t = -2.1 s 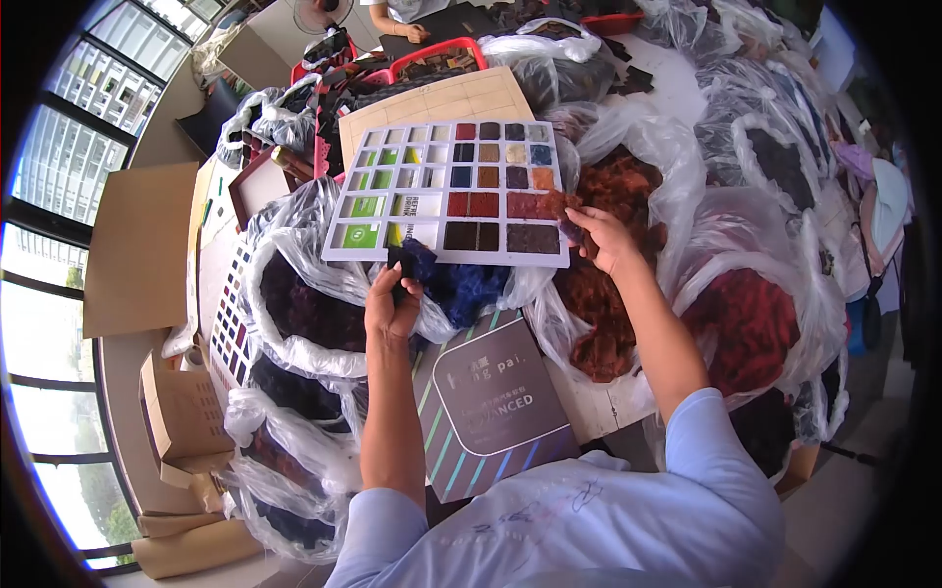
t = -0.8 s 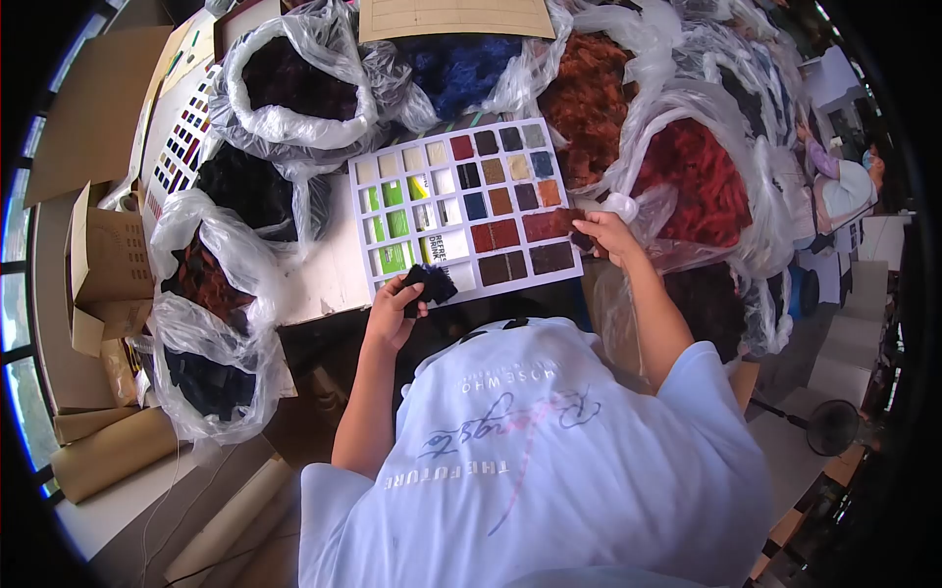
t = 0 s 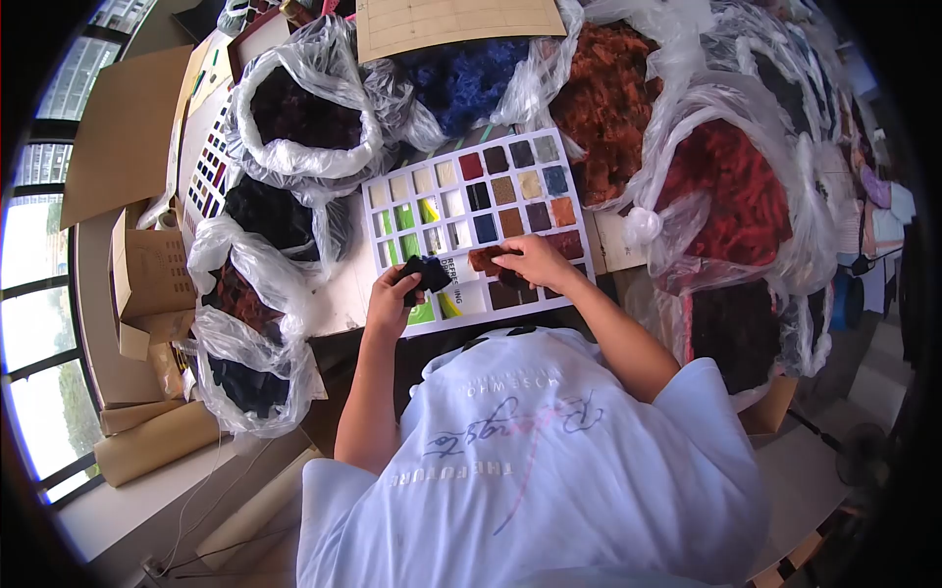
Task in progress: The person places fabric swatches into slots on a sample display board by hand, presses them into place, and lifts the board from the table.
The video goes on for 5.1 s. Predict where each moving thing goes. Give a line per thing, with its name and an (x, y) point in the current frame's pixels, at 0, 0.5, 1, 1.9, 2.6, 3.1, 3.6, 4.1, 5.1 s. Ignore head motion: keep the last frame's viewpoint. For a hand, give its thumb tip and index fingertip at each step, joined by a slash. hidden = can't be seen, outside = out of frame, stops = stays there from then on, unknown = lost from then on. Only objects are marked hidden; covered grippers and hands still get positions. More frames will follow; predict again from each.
dark blue fabric swatches: (427, 273) (415, 230) (429, 235) stops
rust brown fabric swatches: (487, 260) (458, 231) stops
small black fabric swatch: hidden hidden hidden (430, 211) (434, 213) (416, 190) (399, 169) (425, 183) (423, 179)
left hand: (418, 275)/(417, 269) (413, 231)/(415, 226) (424, 238)/(422, 230) (418, 210)/(420, 197) (419, 212)/(421, 209) (413, 207)/(406, 196) (402, 164)/(396, 164) (422, 177)/(421, 169) (413, 202)/(421, 180)
right hand: (498, 260)/(501, 260) (462, 228)/(471, 226) (465, 229)/(465, 224) (456, 199)/(449, 188) (452, 197)/(441, 202) (450, 211)/(441, 200) (453, 146)/(453, 160) (443, 172)/(441, 165) (450, 174)/(440, 165)

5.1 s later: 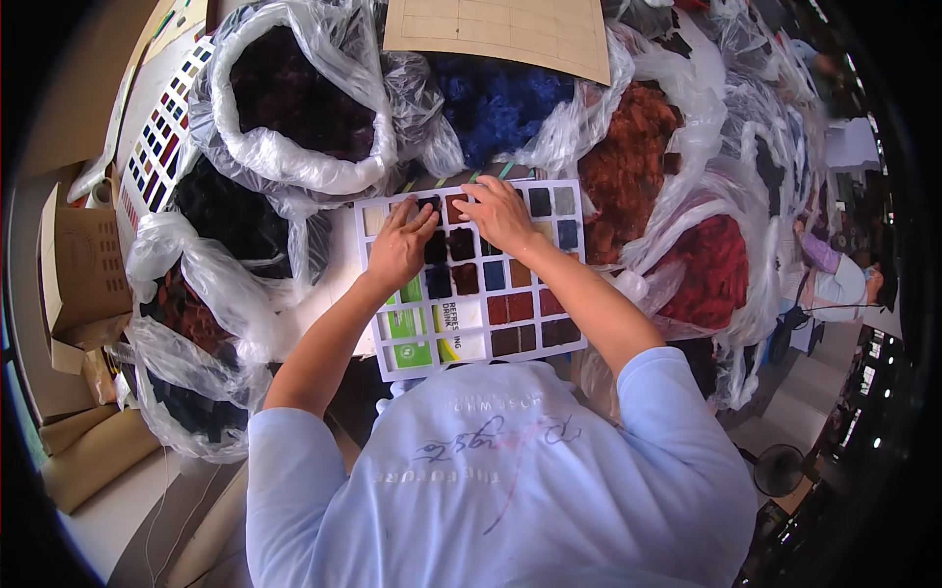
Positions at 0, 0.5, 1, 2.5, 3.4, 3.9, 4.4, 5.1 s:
large red fabric swatch: hidden hidden hidden (670, 283) (493, 277) (467, 321) stops
large dark brown fabric swatch: hidden hidden hidden hidden (659, 379) (536, 371) (465, 351) (451, 352)
left hand: (421, 237)/(433, 213) (455, 273)/(440, 223) (487, 273)/(481, 243) (663, 286)/(659, 279) (479, 282)/(475, 276) (451, 313)/(453, 304) (452, 312)/(454, 304) (448, 336)/(463, 321)
right hand: (470, 214)/(460, 202) (454, 264)/(452, 216) (501, 286)/(514, 256) (692, 370)/(695, 362) (671, 390)/(671, 390) (555, 380)/(563, 364) (480, 360)/(488, 348) (468, 363)/(476, 351)

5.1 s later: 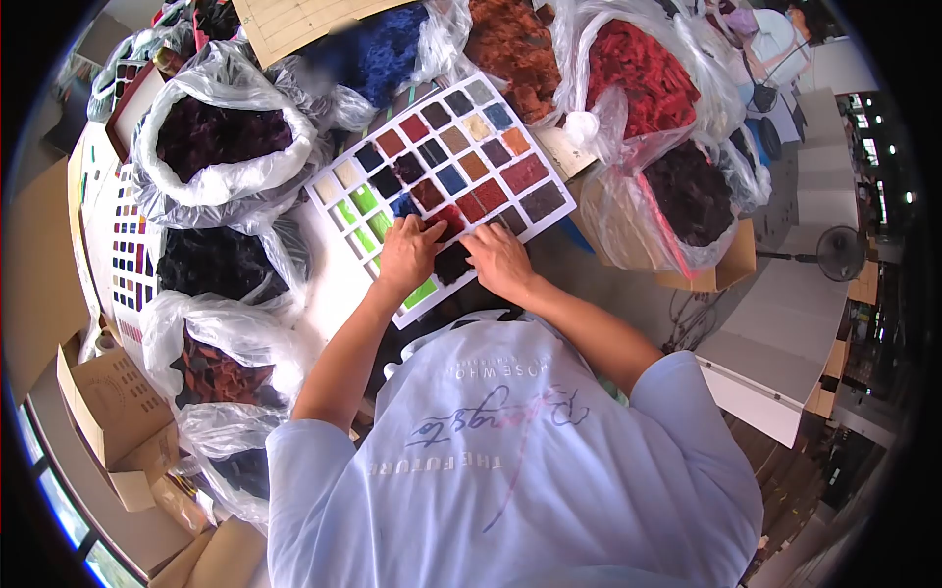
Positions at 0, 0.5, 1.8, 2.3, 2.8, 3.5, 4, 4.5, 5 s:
white swatch display board: (442, 196) (442, 196) (706, 73) (716, 60) hidden hidden hidden hidden hidden
large dark brown fabric swatch: (453, 262) (453, 262) (720, 121) hidden hidden hidden hidden hidden hidden
black fabric swatches: hidden hidden hidden hidden hidden (265, 468) (292, 471) (261, 341) (253, 322)
left hand: (438, 243)/(444, 222) (417, 231)/(416, 212) (495, 175)/(495, 172) (517, 226)/(505, 228) (396, 358)/(393, 358) (267, 468)/(263, 468) (290, 463)/(287, 466) (262, 337)/(255, 326) (257, 271)/(252, 264)
right hand: (472, 260)/(473, 245) (474, 266)/(470, 247) (733, 130)/(735, 122) (718, 104)/(715, 106) (554, 170)/(539, 163) (285, 402)/(279, 398) (278, 402)/(274, 400) (407, 298)/(409, 289) (375, 200)/(377, 196)

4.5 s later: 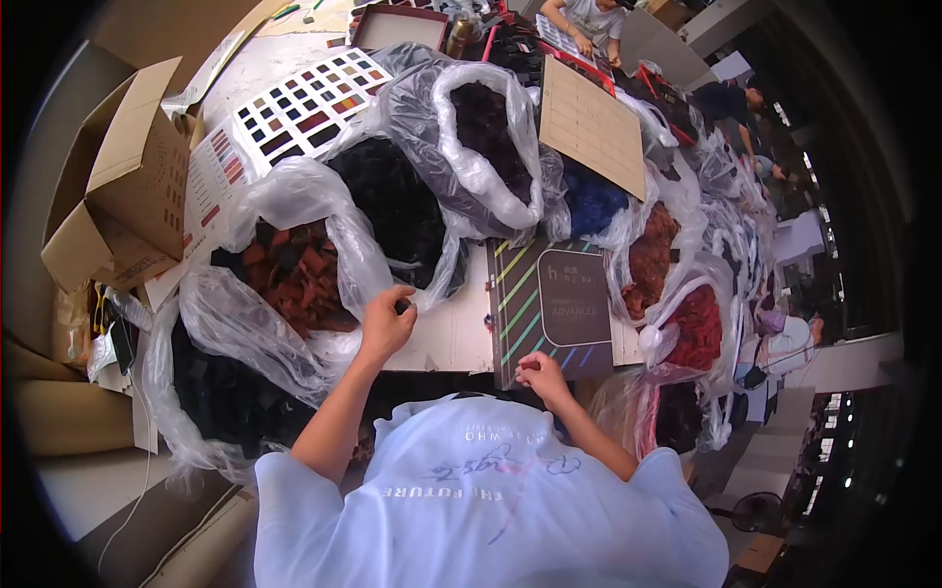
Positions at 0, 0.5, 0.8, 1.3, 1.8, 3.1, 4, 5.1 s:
black fabric swatches: (402, 304) (411, 285) (416, 273) (423, 433) (415, 389) (358, 512) (347, 508) (344, 522)
dark purple fabric swatches: hidden hidden hidden hidden (528, 127) (336, 487) (352, 477) (339, 490)
left hand: (410, 303)/(408, 289) (425, 253)/(426, 245) (428, 275)/(420, 266) (431, 432)/(417, 427) (424, 385)/(414, 381) (352, 503)/(342, 493) (345, 497)/(345, 498) (348, 523)/(337, 525)
right hand: (516, 368)/(518, 363) (564, 295)/(562, 294) (516, 169)/(515, 170) (472, 141)/(473, 138) (525, 134)/(526, 134) (343, 483)/(347, 477) (348, 473)/(351, 467) (348, 483)/(344, 477)

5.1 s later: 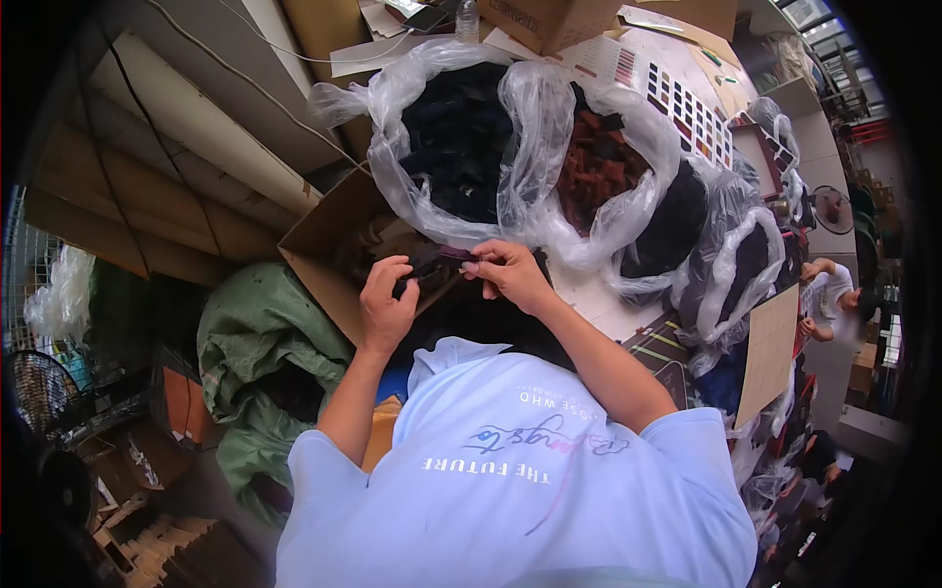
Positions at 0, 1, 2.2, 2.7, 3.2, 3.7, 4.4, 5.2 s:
black fabric swatches: (412, 275) (428, 288) hidden (417, 291) (437, 300) (580, 329) (645, 380) (644, 383)
dark purple fabric swatches: (455, 257) (459, 267) (446, 284) (450, 280) (465, 287) (643, 380) (680, 432) (667, 423)
left hand: (411, 280)/(406, 268) (443, 286)/(442, 269) (429, 312)/(427, 273) (419, 295)/(417, 278) (449, 291)/(452, 289) (573, 332)/(571, 328) (626, 391)/(620, 377) (635, 384)/(638, 373)
right hand: (472, 263)/(472, 259) (476, 262)/(476, 273) (452, 280)/(461, 287) (462, 281)/(470, 289) (484, 286)/(489, 292) (643, 389)/(637, 395) (659, 449)/(658, 450) (662, 425)/(666, 425)

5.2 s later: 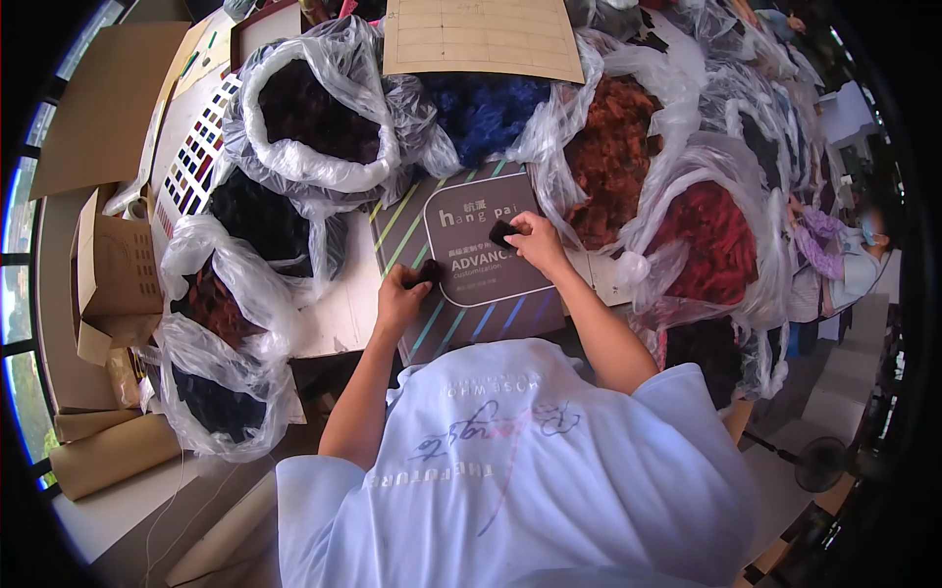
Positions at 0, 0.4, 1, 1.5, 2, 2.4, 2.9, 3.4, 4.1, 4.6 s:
white swatch display board: hidden hidden hidden (498, 21) (498, 21) (498, 21) (515, 19) (519, 91) (489, 293) (494, 283)
black fabric swatches: (425, 273) (421, 284) (443, 297) (433, 301) (416, 293) (434, 125) (418, 66) (394, 178) (414, 335) (448, 259)
dark purple fabric swatches: (503, 232) (467, 288) (457, 252) (479, 278) (556, 212) (616, 100) (589, 58) (626, 139) (546, 294) (477, 254)
left hand: (425, 285)/(413, 279) (421, 291)/(418, 285) (450, 305)/(427, 293) (440, 307)/(427, 297) (419, 297)/(411, 300) (430, 124)/(420, 133) (414, 60)/(408, 67) (387, 179)/(380, 182) (409, 333)/(409, 333) (444, 253)/(439, 253)
right hand: (508, 236)/(514, 226) (478, 287)/(476, 277) (458, 264)/(466, 240) (482, 286)/(488, 270) (557, 216)/(559, 219) (612, 105)/(612, 106) (588, 62)/(589, 65) (628, 152)/(631, 151) (552, 300)/(555, 301) (487, 255)/(490, 256)

